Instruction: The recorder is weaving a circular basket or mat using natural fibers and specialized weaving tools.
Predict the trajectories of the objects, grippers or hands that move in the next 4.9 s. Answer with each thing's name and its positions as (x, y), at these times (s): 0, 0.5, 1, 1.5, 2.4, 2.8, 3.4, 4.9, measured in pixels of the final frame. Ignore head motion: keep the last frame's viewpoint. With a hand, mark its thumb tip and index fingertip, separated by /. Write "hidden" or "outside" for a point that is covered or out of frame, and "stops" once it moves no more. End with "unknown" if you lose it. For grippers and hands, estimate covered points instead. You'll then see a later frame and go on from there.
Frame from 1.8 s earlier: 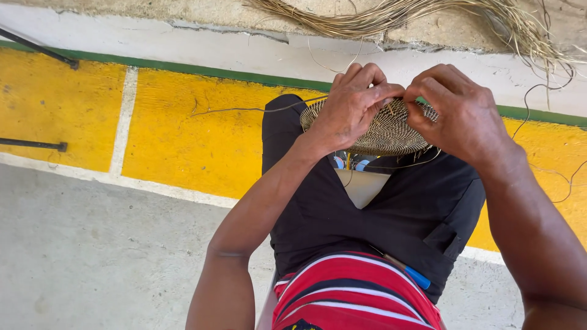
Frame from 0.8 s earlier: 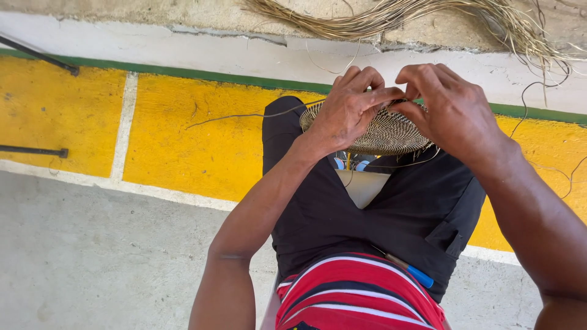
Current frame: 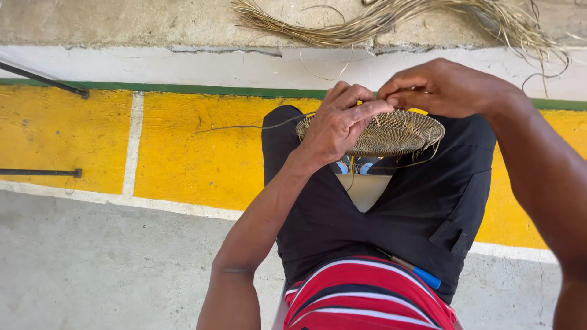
blue-handled awl: (415, 270) (415, 270) (415, 270) (415, 270) (415, 270) (415, 270) (415, 270) (399, 136)
left hand: (376, 119)/(393, 107) (379, 116)/(378, 106) (380, 117)/(375, 113) (367, 121)/(382, 108) (374, 118)/(377, 104) (375, 90)/(376, 73) (380, 103)/(378, 99) (376, 108)/(377, 99)
right hand: (394, 104)/(380, 95) (392, 109)/(381, 105) (385, 107)/(391, 112) (386, 122)/(386, 110) (387, 114)/(389, 104) (389, 106)/(388, 97) (381, 107)/(391, 101) (402, 146)/(401, 121)

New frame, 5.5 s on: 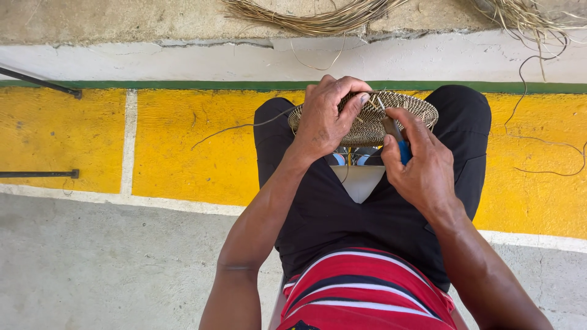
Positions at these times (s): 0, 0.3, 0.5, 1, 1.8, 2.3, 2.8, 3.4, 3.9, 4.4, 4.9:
round woven mat: (363, 119) (365, 117) (359, 119) (353, 138) (353, 143) (356, 121) (349, 139) (354, 145) (356, 145) (351, 139) (349, 145)
blue-handled awl: (395, 137) (392, 134) (393, 148) (375, 62) stops
small wooden-handled knife: hidden hidden hidden outside (429, 40) (488, 84) (438, 138) (456, 107) (426, 134) (426, 134) (419, 137)
pale fiber strand: hidden hidden hidden hidden hidden hidden hidden (423, 188) (424, 186) (413, 180) (411, 186)
left hand: (367, 99)/(369, 90) (367, 99)/(369, 91) (363, 105)/(366, 98) (313, 79)/(318, 77) (327, 77)/(328, 81) (339, 76)/(332, 64) (427, 128)/(403, 133) (415, 138)/(404, 144) (414, 139)/(404, 145) (411, 133)/(398, 141) (410, 141)/(398, 147)
right hand: (387, 139)/(391, 110) (382, 134)/(387, 104) (397, 131)/(397, 95) outside unknown

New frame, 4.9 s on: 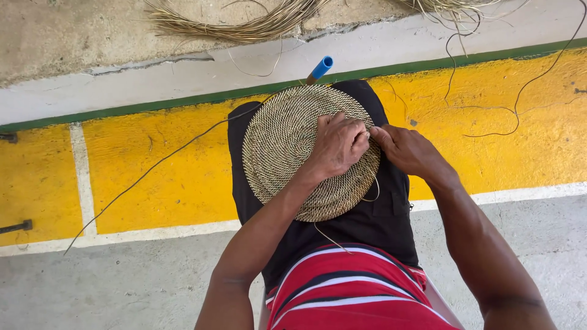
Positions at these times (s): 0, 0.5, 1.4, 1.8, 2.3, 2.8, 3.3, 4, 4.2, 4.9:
small wooden-handled knife: (374, 134) (395, 131) (440, 123) (413, 111) (367, 127) (373, 130) (371, 137) (371, 141) (372, 141) (376, 145)
pale fiber strand: (376, 182) (365, 158) (305, 109) (364, 140) (365, 139) (367, 142) (366, 145) (365, 149) stops
left hand: (367, 139)/(357, 147) (363, 116)/(358, 128) (78, 21)/(101, 16) (354, 128)/(358, 131) (357, 141)/(359, 146) (359, 150)/(358, 162) (361, 153)/(360, 163) (358, 156)/(356, 166) (359, 158)/(356, 168) (354, 162)/(350, 174)
right hand: (372, 131)/(377, 140) (387, 128)/(387, 136) (432, 137)/(417, 128) (420, 115)/(408, 103) (374, 134)/(371, 119) (379, 137)/(378, 122) (378, 143)/(375, 124) (378, 145)/(375, 131) (380, 145)/(378, 129) (385, 148)/(383, 132)

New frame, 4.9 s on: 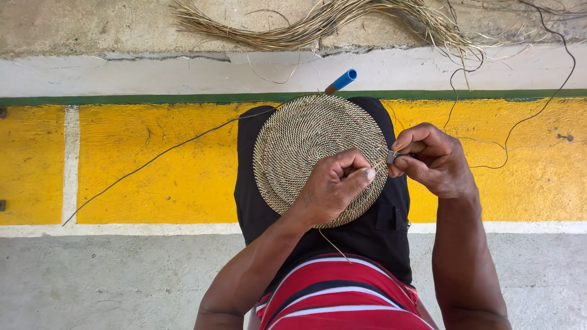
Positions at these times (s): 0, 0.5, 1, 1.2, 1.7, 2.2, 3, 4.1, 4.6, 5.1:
round woven mat: (319, 160) (319, 160) (319, 160) (319, 160) (319, 160) (319, 160) (319, 160) (329, 162) (324, 152) (329, 148)
blue-handled awl: (341, 82) (341, 82) (341, 82) (341, 82) (341, 82) (341, 82) (341, 82) (341, 82) (381, 176) (383, 210)
small wooden-handled knife: (392, 158) (438, 148) (388, 179) (388, 178) (371, 139) (365, 140) (348, 20) (368, 23) stops
pale fiber strand: (380, 164) (369, 155) (366, 162) (368, 163) (366, 192) (365, 197) (362, 198) hidden (432, 123) (404, 148)
left hand: (371, 173)/(365, 184) (356, 171)/(347, 183) (364, 165)/(359, 171) (364, 166)/(361, 171) (355, 163)/(350, 163) (350, 165)/(346, 158) (319, 153)/(324, 155) (330, 89)/(328, 93) (355, 119)/(354, 120) (348, 120)/(352, 114)
right hand: (399, 162)/(400, 146) (437, 146)/(437, 136) (383, 162)/(376, 156) (393, 158)/(385, 153) (371, 151)/(376, 133) (371, 151)/(371, 136) (359, 21)/(360, 18) unknown

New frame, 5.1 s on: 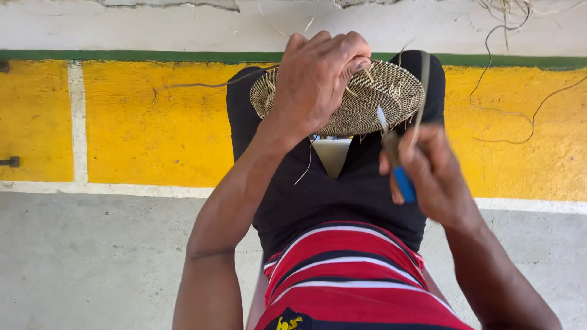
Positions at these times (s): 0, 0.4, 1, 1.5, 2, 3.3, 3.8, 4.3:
round woven mat: (341, 98) (336, 97) (332, 97) (335, 95) (339, 102) (336, 101) (338, 99) (328, 103)
blue-handled awl: (396, 165) (376, 217) stops
pale fiber strand: (422, 101) (418, 133) (406, 119) (435, 98) (460, 89) hidden hidden hidden
left hand: (363, 67)/(368, 60) (375, 53)/(359, 51) (364, 84)/(352, 64) (363, 85)/(354, 65) (358, 82)/(349, 75) (365, 82)/(362, 73) (365, 85)/(364, 73) (358, 74)/(356, 68)
right hand: (407, 151)/(402, 146) (396, 212)/(392, 209) (368, 88)/(384, 83) (368, 86)/(379, 79) (370, 92)/(377, 84) unknown

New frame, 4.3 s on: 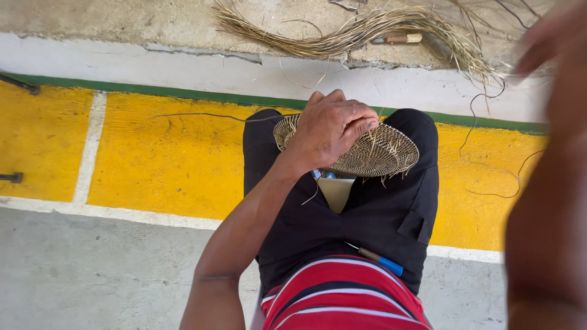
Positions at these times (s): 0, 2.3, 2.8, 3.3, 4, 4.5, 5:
pale fiber strand: hidden (416, 82) (427, 84) (445, 80) (496, 85) (428, 88) (406, 134)
left hand: (378, 125)/(375, 120) (380, 127)/(380, 117) (377, 133)/(379, 115) (380, 132)/(381, 113) (380, 131)/(384, 108) (378, 133)/(384, 109) (377, 157)/(387, 107)
right hand: (501, 58)/(513, 48) (569, 132)/outside (398, 138)/(410, 142) (395, 129)/(404, 134) (396, 124)/(406, 130) (379, 126)/(396, 122) (377, 128)/(390, 126)

